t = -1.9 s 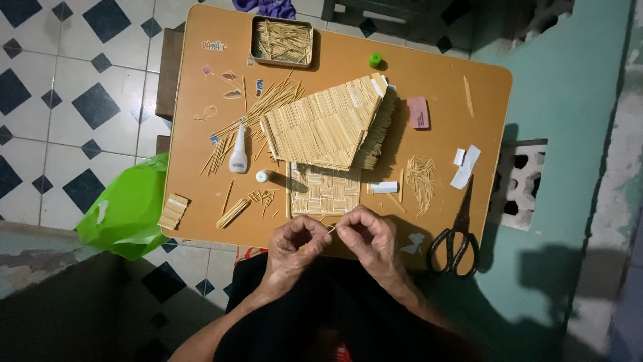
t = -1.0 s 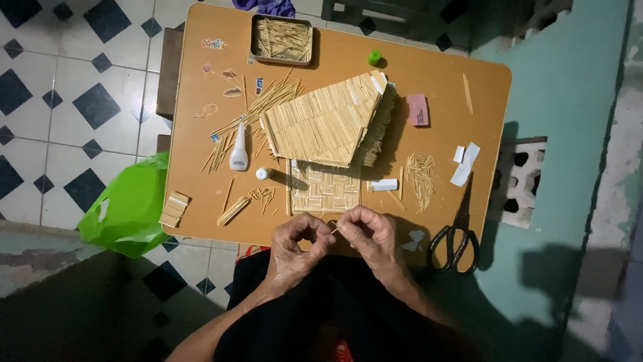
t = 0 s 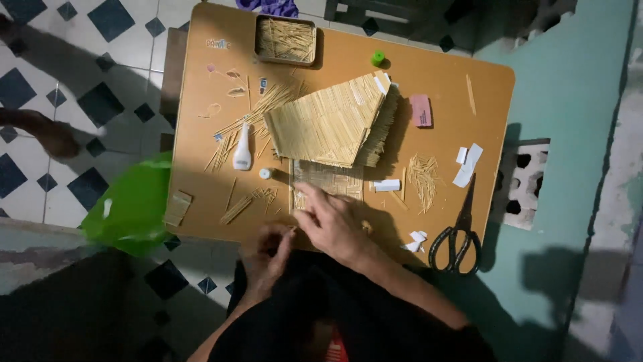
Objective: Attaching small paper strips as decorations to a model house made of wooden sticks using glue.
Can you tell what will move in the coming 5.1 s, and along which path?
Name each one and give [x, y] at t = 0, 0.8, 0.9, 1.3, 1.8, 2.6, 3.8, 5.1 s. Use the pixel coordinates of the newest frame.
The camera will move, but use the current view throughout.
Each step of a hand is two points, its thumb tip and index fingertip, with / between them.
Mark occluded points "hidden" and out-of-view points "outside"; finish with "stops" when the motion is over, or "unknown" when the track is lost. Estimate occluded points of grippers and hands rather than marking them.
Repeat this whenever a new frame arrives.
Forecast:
green and white glue stick: [266, 174] [264, 173] [266, 178] [323, 216] [328, 222] [331, 232] [338, 229] [339, 221]
short thin wooden stick: [293, 228] [269, 228] [265, 228] [282, 225] [313, 216] [325, 216] [350, 215] [357, 225]
left hand: [299, 238]/[289, 237] [269, 232]/[260, 232] [272, 228]/[263, 226] [280, 234]/[273, 224] [314, 226]/[313, 224] [322, 226]/[322, 224] [333, 227]/[334, 223] [337, 232]/[337, 217]
right hand: [297, 210]/[296, 189] [260, 181]/[266, 163] [263, 185]/[266, 169] [318, 215]/[327, 204] [322, 230]/[330, 211] [331, 243]/[334, 221] [356, 215]/[356, 217] [360, 226]/[362, 230]

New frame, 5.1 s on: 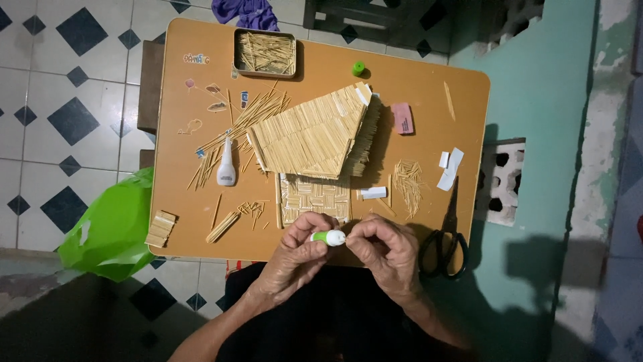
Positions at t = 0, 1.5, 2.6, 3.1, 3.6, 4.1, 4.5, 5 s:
left hand: [326, 247]/[326, 232] [322, 236]/[330, 231] [322, 234]/[339, 234] [317, 217]/[337, 226] [321, 233]/[335, 228] [325, 229]/[338, 232] [321, 222]/[334, 228] [322, 218]/[333, 233]
right hand: [349, 240]/[351, 244] [352, 235]/[351, 238] [359, 238]/[358, 243] [356, 228]/[361, 242] [353, 234]/[359, 247] [355, 233]/[360, 246] [356, 236]/[360, 249] [352, 239]/[359, 250]

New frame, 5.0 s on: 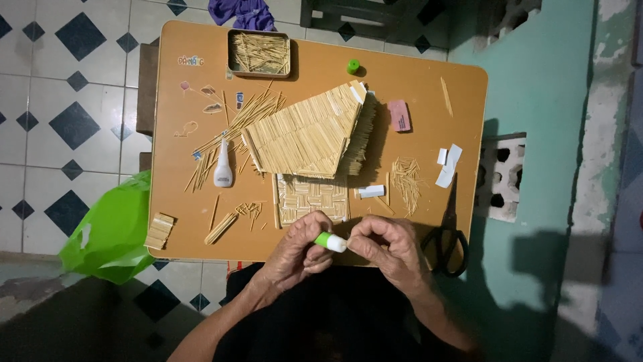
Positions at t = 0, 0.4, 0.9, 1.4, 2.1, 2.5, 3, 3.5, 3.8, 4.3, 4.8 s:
right hand: [348, 239]/[355, 250] [346, 241]/[354, 253] [348, 242]/[353, 253] [351, 235]/[354, 246] [353, 237]/[360, 239] [356, 233]/[359, 237] [350, 233]/[356, 232] [349, 238]/[351, 238] [349, 238]/[353, 239] [344, 243]/[348, 245] [350, 241]/[353, 240]

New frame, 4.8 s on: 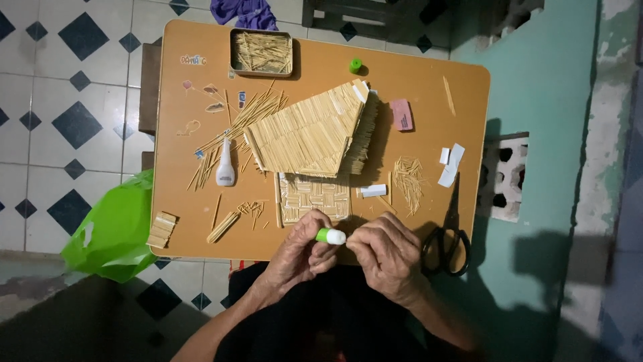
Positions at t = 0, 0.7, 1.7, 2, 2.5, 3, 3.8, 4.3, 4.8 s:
green and white glue stick: [329, 236] [326, 240] [328, 240] [327, 239] [325, 238] [329, 249] [238, 208] [252, 190] [252, 191]
short thin wooden stick: hidden [345, 244] hidden hidden [350, 242] [345, 236] [380, 210] hidden hidden
left hand: [316, 223]/[326, 231] [315, 219]/[329, 230] [316, 230]/[330, 234] [316, 223]/[329, 230] [315, 218]/[326, 230] [312, 228]/[331, 239] [245, 207]/[241, 197] [256, 188]/[249, 185] [256, 192]/[242, 181]
right hand: [352, 240]/[356, 239] [349, 242]/[353, 245] [345, 242]/[349, 245] [344, 240]/[348, 244] [357, 237]/[362, 243] [351, 227]/[354, 237] [384, 214]/[381, 217] [401, 207]/[399, 211] [410, 204]/[410, 210]

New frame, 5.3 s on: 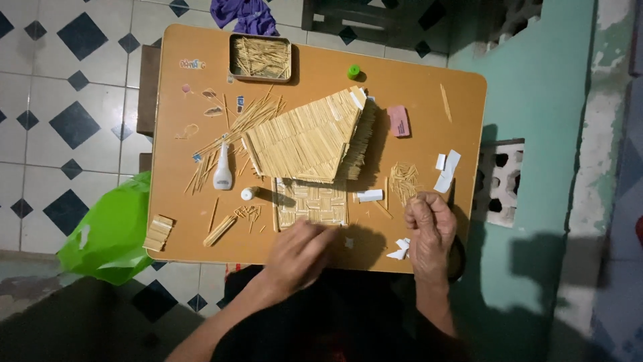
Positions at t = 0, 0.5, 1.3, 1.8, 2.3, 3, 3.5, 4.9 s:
short thin wooden stick: hidden hidden hidden hidden hidden [367, 238] [358, 233] [359, 221]
white paper strip with sticks on one end: [368, 195] [368, 195] [368, 195] [366, 198] [370, 204] [347, 231] [340, 225] [337, 218]
left hand: [329, 245]/[337, 233] [342, 207]/[342, 207] [346, 207]/[344, 209] [348, 214]/[346, 208] [332, 218]/[334, 215] [341, 240]/[345, 237] [338, 233]/[341, 231] [329, 231]/[329, 226]
right hand: [414, 202]/[415, 207] [389, 198]/[389, 200] [388, 196]/[385, 200] [380, 196]/[378, 198] [394, 210]/[392, 216] [374, 236]/[378, 242] [364, 227]/[368, 235] [362, 221]/[368, 224]

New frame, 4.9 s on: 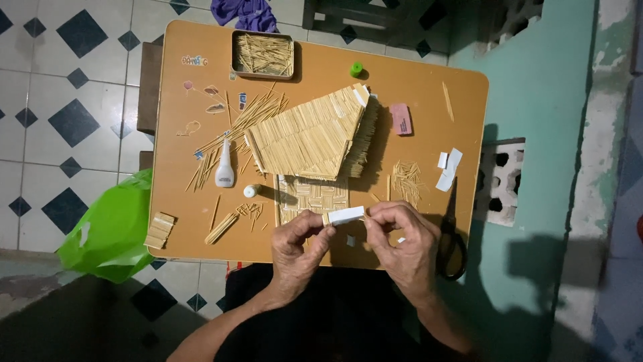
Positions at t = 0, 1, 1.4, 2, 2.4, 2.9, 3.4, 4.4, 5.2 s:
short thin wooden stick: [364, 219] [360, 217] [356, 221] [349, 230] [346, 227] stops
white paper strip with sticks on one end: [344, 215] [347, 218] [347, 217] [349, 220] [349, 222] [348, 223] [346, 222] [352, 224] [355, 227]
left hand: [334, 229]/[334, 225] [336, 230]/[335, 233] [335, 228]/[336, 228] [338, 231]/[336, 237] [341, 236]/[343, 234] [341, 235]/[342, 236] [341, 234]/[341, 241] [347, 230]/[347, 230] [349, 236]/[348, 237]
right hand: [367, 219]/[373, 222] [362, 218]/[372, 225] [361, 221]/[370, 228] [353, 233]/[363, 238] [348, 231]/[357, 237] [346, 230]/[355, 235] [347, 228]/[353, 232] [347, 227]/[351, 223] [342, 228]/[348, 226]

